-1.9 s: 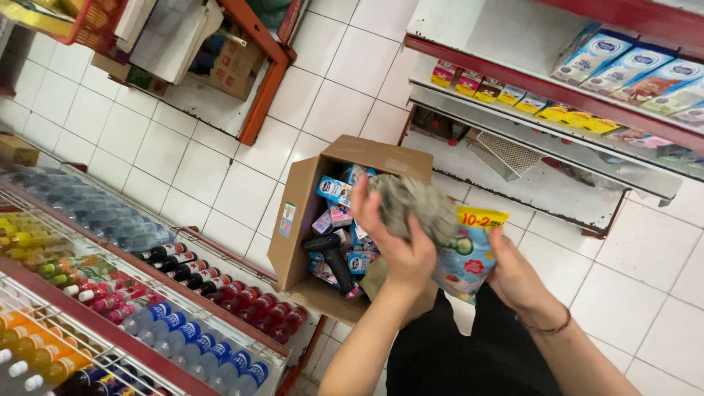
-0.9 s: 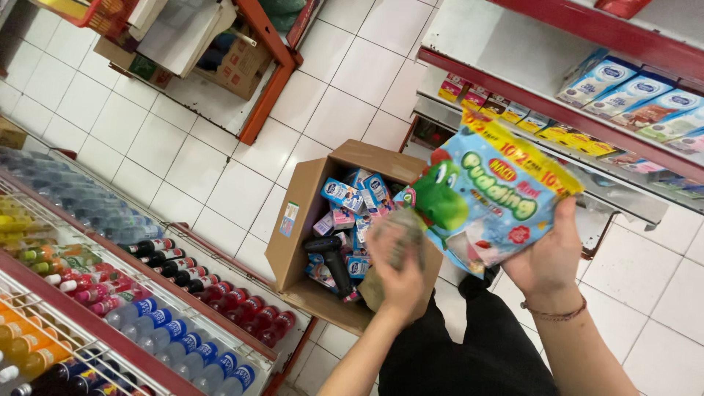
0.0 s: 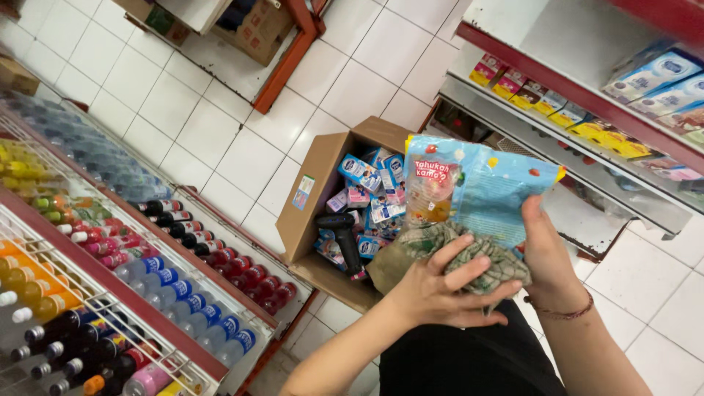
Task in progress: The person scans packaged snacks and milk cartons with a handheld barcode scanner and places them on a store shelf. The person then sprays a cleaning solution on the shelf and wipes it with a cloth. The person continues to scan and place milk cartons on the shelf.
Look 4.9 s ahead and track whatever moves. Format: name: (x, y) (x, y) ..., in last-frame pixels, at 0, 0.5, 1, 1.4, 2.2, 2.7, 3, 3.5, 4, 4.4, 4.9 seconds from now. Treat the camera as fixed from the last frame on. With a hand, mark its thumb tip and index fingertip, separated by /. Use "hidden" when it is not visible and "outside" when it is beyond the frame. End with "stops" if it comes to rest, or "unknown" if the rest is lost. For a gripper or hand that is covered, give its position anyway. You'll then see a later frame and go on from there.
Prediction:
green checkered cloth: (471, 260) (395, 215) (406, 163) (456, 232) (434, 209) (424, 199) stops
large blue mini pudding bag: (475, 198) (453, 209) (466, 221) (489, 168) (460, 196) (506, 173) (561, 163) (683, 181) outside outside outside
black handheld barcode scanner: (339, 229) (339, 229) (339, 229) (339, 229) (348, 227) (409, 248) (538, 294) (567, 256) outside outside outside
left hand: (507, 314)/(518, 292) (404, 220)/(385, 199) (415, 176)/(402, 150) (477, 253)/(489, 238) (370, 240)/(335, 233) (439, 277)/(429, 270) (541, 335)/(531, 287) (604, 284)/(603, 260) outside outside outside
right hand: (538, 199)/(487, 192) (497, 224)/(476, 217) (502, 219)/(471, 219) (559, 175)/(520, 156) (482, 202)/(475, 182) (534, 171)/(520, 157) (593, 169)/(578, 155) (675, 201)/(681, 181) outside outside outside

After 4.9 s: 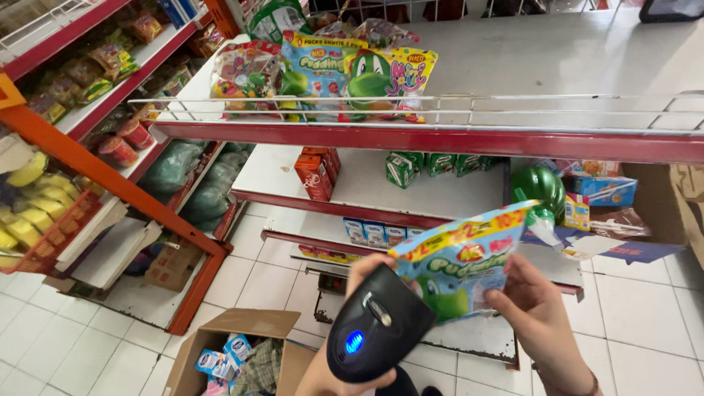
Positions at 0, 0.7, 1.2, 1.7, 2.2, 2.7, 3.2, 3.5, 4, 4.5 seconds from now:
large blue mini pudding bag: (462, 264) (600, 56) (559, 50) (559, 33) (538, 59) (516, 63) (516, 63) hidden hidden hidden
black handheld barcode scanner: (377, 323) (426, 102) (436, 84) (479, 102) (492, 105) (484, 100) (392, 208) (335, 303) outside outside
tan cloth: outside outside outside outside outside outside outside outside outside (289, 381)
left hand: (393, 370)/(392, 275) (427, 182)/(448, 123) (431, 148)/(446, 111) (453, 158)/(473, 107) (467, 154)/(483, 117) (462, 154)/(476, 117) (410, 244)/(391, 195) (361, 322)/(347, 304) outside outside
right hand: (491, 295)/(492, 255) (590, 95)/(635, 73) (583, 102)/(647, 83) (606, 82)/(623, 64) (574, 110)/(584, 105) (560, 137)/(575, 115) (486, 185)/(500, 176) (358, 267)/(358, 255) (283, 377)/(279, 372) outside/(282, 391)

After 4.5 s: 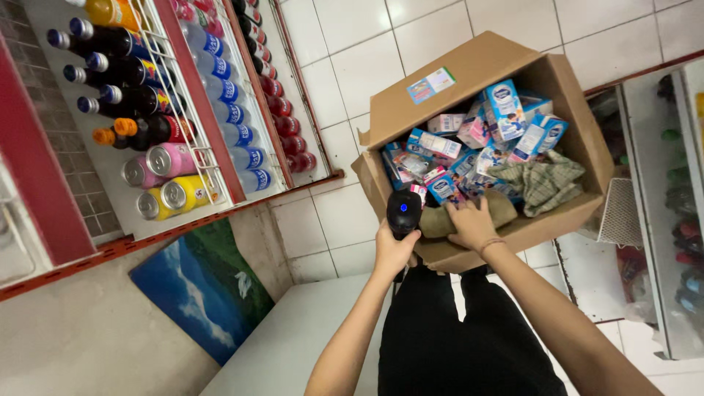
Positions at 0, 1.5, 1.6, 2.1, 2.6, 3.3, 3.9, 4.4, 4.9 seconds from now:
black handheld barcode scanner: (404, 212) (387, 190) (396, 190) (423, 223) (538, 289) outside outside outside outside
tan cloth: (468, 215) (475, 148) stops
red and clear mini jelly bag: hidden (414, 159) (413, 149) (486, 203) (587, 339) outside outside outside outside
left hand: (417, 232)/(407, 218) (400, 211)/(393, 192) (404, 218)/(399, 182) (423, 260)/(420, 200) (530, 340)/(550, 293) outside outside outside outside
right hand: (452, 238)/(449, 204) (420, 157)/(426, 158) (421, 172)/(428, 173) (518, 255)/(534, 221) (624, 388)/(626, 363) outside outside outside outside

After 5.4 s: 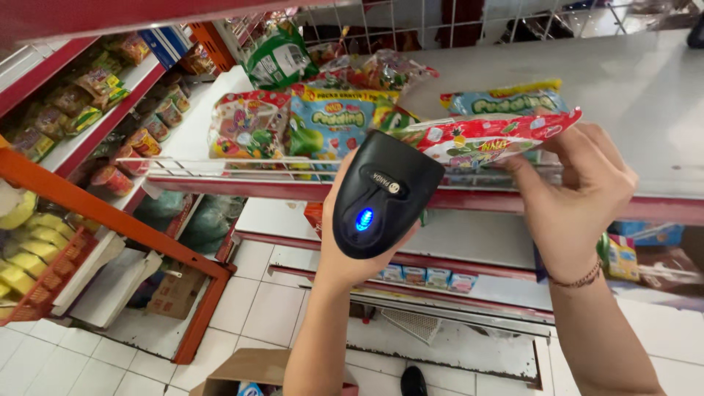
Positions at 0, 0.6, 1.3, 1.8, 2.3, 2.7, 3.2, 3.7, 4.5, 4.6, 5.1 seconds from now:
green checkered cloth: outside outside outside outside outside outside (286, 379) outside outside stops
black handheld barcode scanner: (383, 195) (416, 178) (371, 224) (338, 344) outside outside outside outside outside outside outside
red and clear mini jelly bag: (489, 141) (475, 122) (442, 123) stops
left hand: (416, 224)/(377, 148) (413, 214)/(419, 157) (389, 245)/(376, 207) (356, 366)/(341, 336) outside outside outside outside outside outside outside
right hand: (503, 150)/(532, 124) (516, 145)/(527, 117) (499, 164)/(513, 160) (389, 290)/(385, 284) (295, 374)/(289, 370) outside/(245, 380) (292, 389)/(286, 372) outside outside outside outside

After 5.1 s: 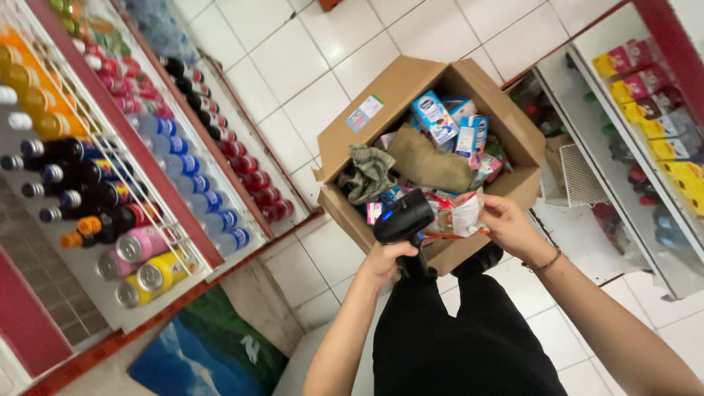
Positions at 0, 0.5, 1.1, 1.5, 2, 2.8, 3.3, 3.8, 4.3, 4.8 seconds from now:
black handheld barcode scanner: (404, 219) (450, 237) (579, 297) outside outside outside outside hidden hidden hidden
red and clear mini jelly bag: (453, 216) (500, 226) (612, 297) outside outside outside outside hidden hidden hidden
left hand: (411, 253)/(420, 227) (465, 282)/(474, 223) (579, 348)/(603, 278) outside outside outside outside unknown
right hand: (474, 211)/(460, 204) (545, 253)/(540, 246) (671, 318)/(634, 296) outside outside outside outside unknown

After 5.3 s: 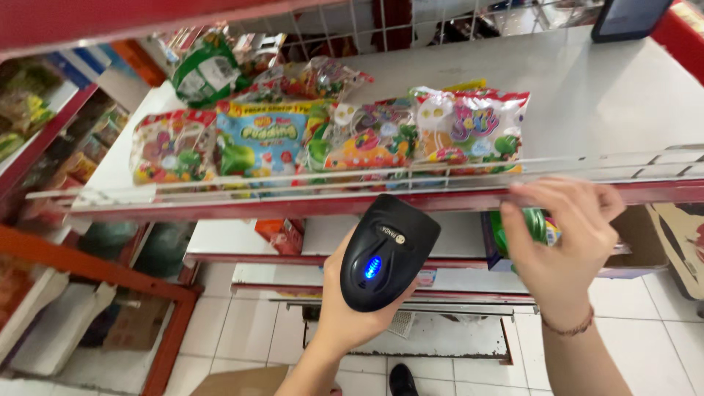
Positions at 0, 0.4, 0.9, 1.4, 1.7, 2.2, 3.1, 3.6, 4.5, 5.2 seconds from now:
black handheld barcode scanner: (387, 253) (355, 351) outside outside outside outside outside outside outside outside
small blue pudding bag: hidden hidden hidden outside outside outside outside outside (451, 355) (431, 380)
left hand: (414, 280)/(398, 242) (381, 373)/(366, 349) outside outside outside outside outside outside outside outside
right hand: (505, 199)/(517, 192) (404, 308)/(404, 301) outside outside (275, 388)/(277, 385) outside outside outside/(365, 390) (463, 380)/(466, 354) (479, 394)/(445, 380)

